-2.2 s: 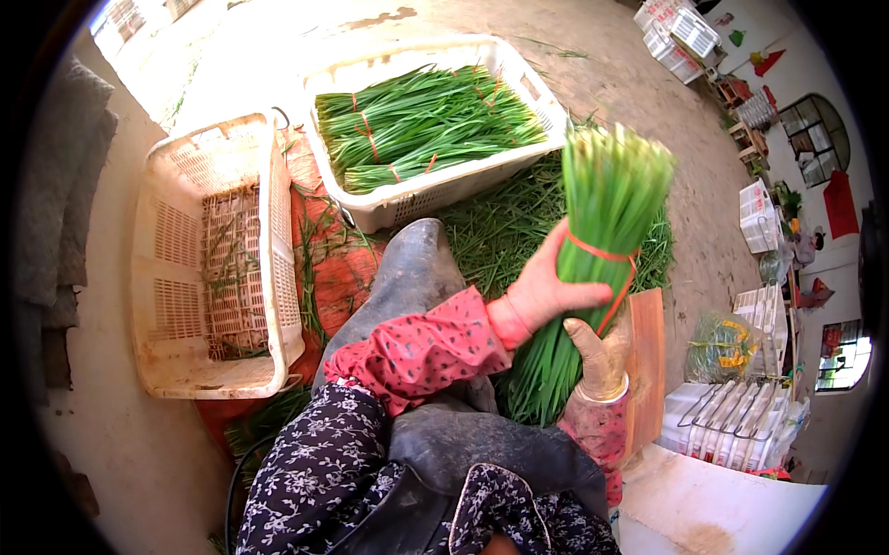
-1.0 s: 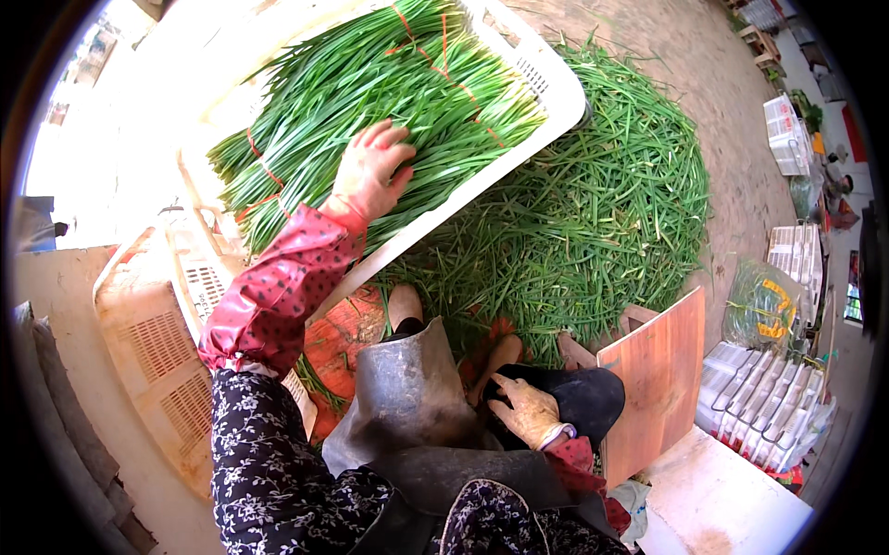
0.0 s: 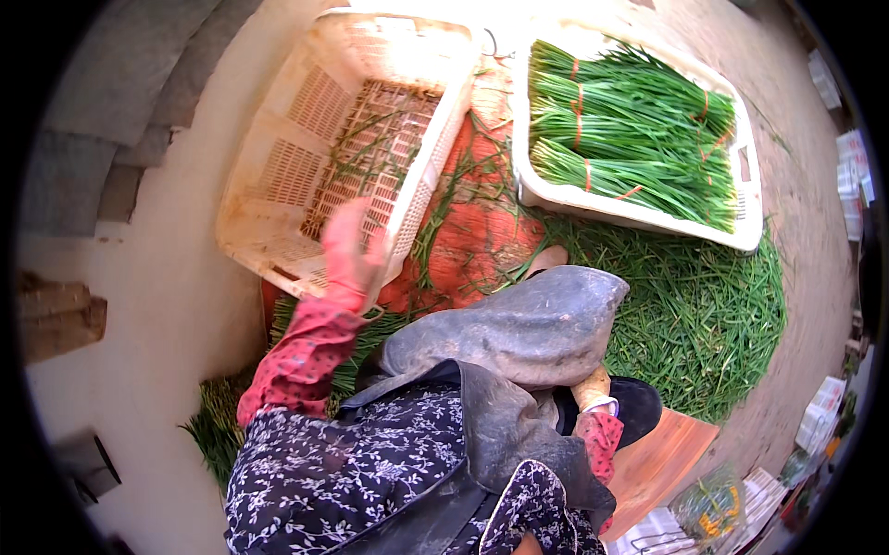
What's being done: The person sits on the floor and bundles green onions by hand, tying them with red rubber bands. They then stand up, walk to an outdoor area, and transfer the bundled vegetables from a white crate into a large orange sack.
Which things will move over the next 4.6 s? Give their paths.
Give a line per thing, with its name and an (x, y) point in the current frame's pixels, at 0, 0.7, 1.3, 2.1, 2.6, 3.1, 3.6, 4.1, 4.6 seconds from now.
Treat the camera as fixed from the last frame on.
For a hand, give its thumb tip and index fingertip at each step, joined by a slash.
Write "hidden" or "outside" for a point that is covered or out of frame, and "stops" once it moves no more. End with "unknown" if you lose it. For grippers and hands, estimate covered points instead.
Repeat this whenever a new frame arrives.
stained cream plastic crate: (354, 160) (345, 149) (417, 13) outside outside outside hidden hidden hidden
left hand: (381, 230)/(365, 200) (246, 210)/(266, 215) outside outside outside outside unknown
right hand: (567, 362)/(573, 352) (656, 270)/(662, 253) (585, 215)/(583, 201) outside outside outside unknown

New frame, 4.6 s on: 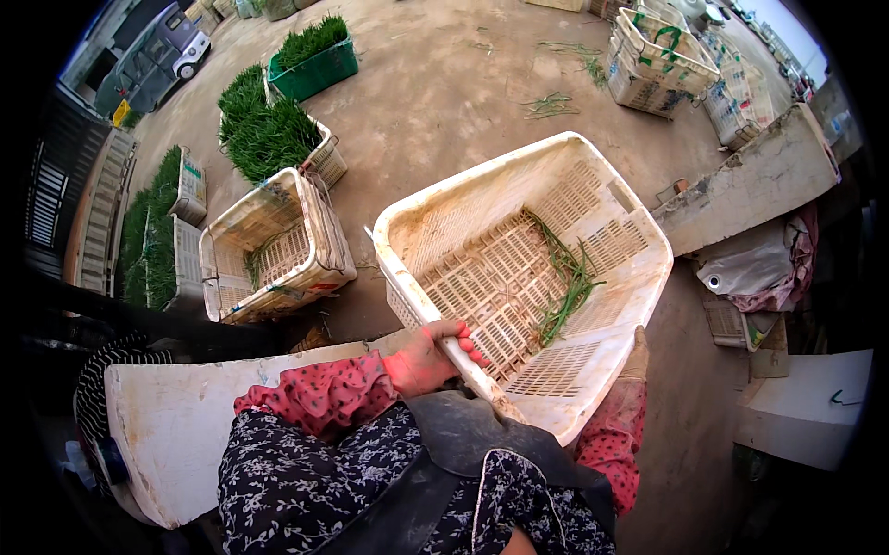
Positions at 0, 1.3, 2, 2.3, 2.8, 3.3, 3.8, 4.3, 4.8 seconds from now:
stained cream plastic crate: (521, 284) (522, 54) outside outside outside (673, 24) (668, 23) (667, 30) (670, 50)
handful of loose green leaves: (569, 277) (564, 60) outside outside outside (695, 37) (694, 34) (689, 39) (692, 93)
left hand: (462, 324)/(464, 334) (458, 65)/(458, 66) (512, 8)/(511, 12) outside outside (634, 11)/(630, 11) (626, 11)/(622, 10) (623, 25)/(622, 26) (631, 23)/(637, 22)
right hand: (642, 321)/(616, 313) (579, 77)/(588, 87) outside outside outside/(693, 5) (680, 60)/(682, 73) (674, 46)/(680, 54) (680, 44)/(683, 53) (695, 84)/(706, 92)

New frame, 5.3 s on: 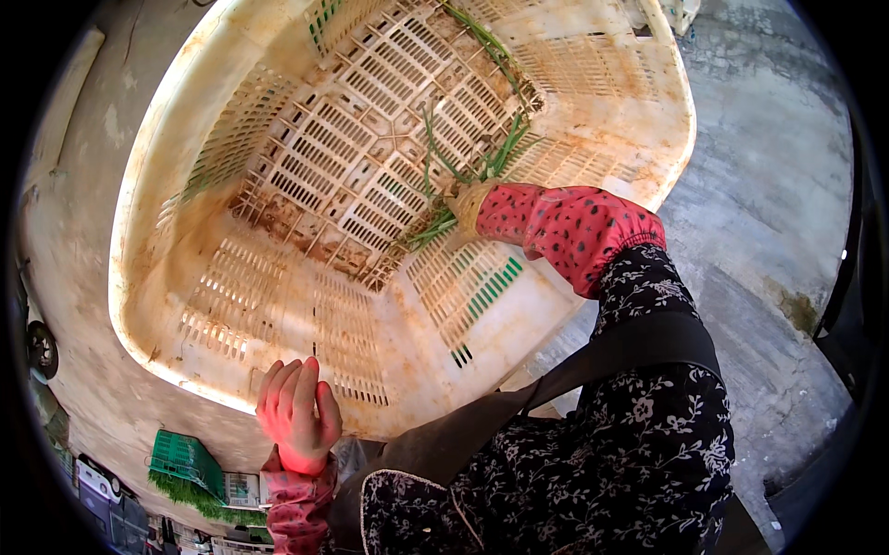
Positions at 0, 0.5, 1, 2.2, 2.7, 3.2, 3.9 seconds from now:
handful of loose green leaves: (461, 197) (536, 236) (448, 451) (415, 434) (472, 457) (486, 436) (528, 457)
left hand: (319, 384)/(311, 360) (318, 347)/(317, 330) (341, 274)/(338, 250) (531, 375)/(530, 371) (537, 373)/(535, 369) (576, 384)/(576, 379) (583, 392)/(581, 389)
right hand: (451, 237)/(458, 184) (531, 293)/(516, 283) (441, 453)/(431, 452) (421, 432)/(410, 429) (473, 458)/(465, 455) (492, 436)/(481, 433) (531, 455)/(527, 453)

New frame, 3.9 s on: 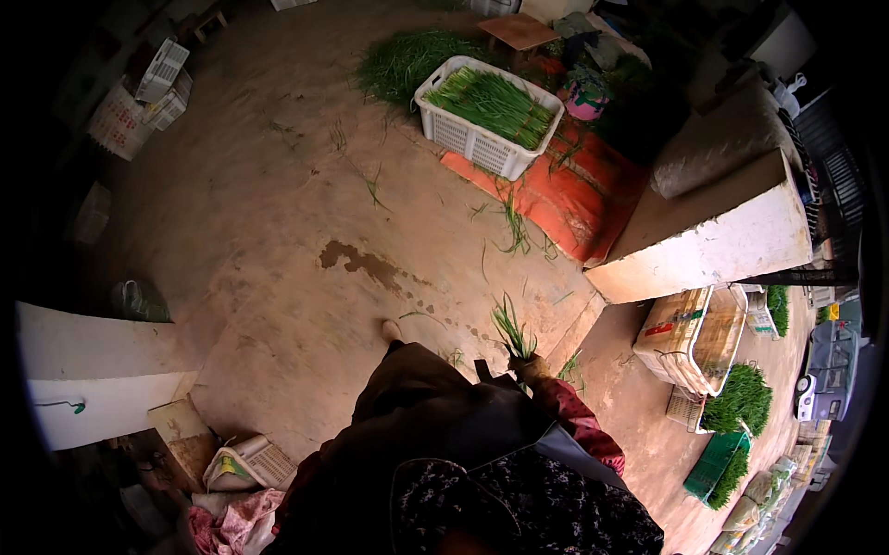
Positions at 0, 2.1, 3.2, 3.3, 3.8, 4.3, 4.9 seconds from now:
left hand: (341, 424)/(342, 424) (306, 126)/(306, 132) (458, 139)/(455, 139) (458, 140)/(455, 140) (472, 147)/(468, 146) (528, 122)/(523, 122) (622, 90)/(619, 90)
right hand: (507, 363)/(510, 363) (440, 222)/(442, 237) (559, 241)/(553, 245) (558, 239)/(551, 244) (593, 237)/(585, 238) (619, 162)/(609, 165) (628, 127)/(622, 126)

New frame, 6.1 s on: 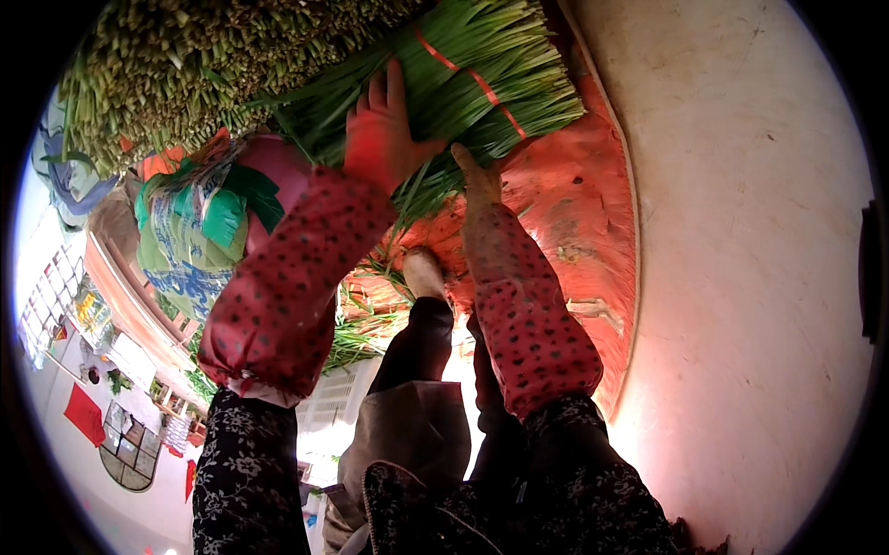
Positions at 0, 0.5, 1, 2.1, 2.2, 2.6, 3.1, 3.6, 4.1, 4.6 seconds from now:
bunch of three green onion bundles: (444, 104) (444, 108) (419, 299) (329, 499) (332, 495) (341, 450) stops
tied green onion bundle: hidden hidden (405, 60) (405, 60) (405, 60) (405, 60) (405, 60) (405, 60) (410, 52) (463, 43)
left hand: (434, 140)/(385, 60) (423, 125)/(385, 63) (387, 269)/(365, 244) (339, 519)/(341, 506) (341, 512)/(348, 505) (375, 472)/(378, 468) (403, 477)/(388, 459) (423, 502)/(397, 482) (453, 502)/(427, 480) (451, 506)/(428, 485)
right hand: (452, 151)/(477, 152) (455, 139)/(475, 133) (469, 317)/(451, 317) (321, 517)/(320, 496) (320, 509)/(315, 492) (349, 468)/(344, 447) (413, 422)/(426, 429) (472, 245)/(472, 273) (443, 45)/(447, 59) (566, 47)/(578, 49)

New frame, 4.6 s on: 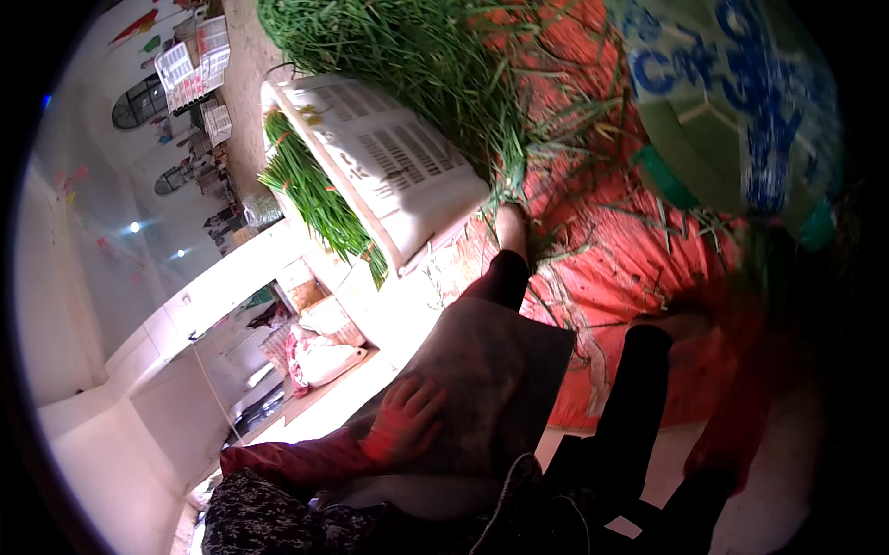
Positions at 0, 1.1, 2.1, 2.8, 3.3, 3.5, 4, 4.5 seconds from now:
tied green onion bundle: (775, 275) (289, 189) hidden hidden hidden hidden hidden (263, 188)
left hand: (436, 424)/(444, 394) (260, 177)/(264, 176) (336, 40)/(364, 8) unknown
right hand: (764, 359)/(759, 354) (316, 250)/(315, 212) (577, 494)/(591, 471) unknown

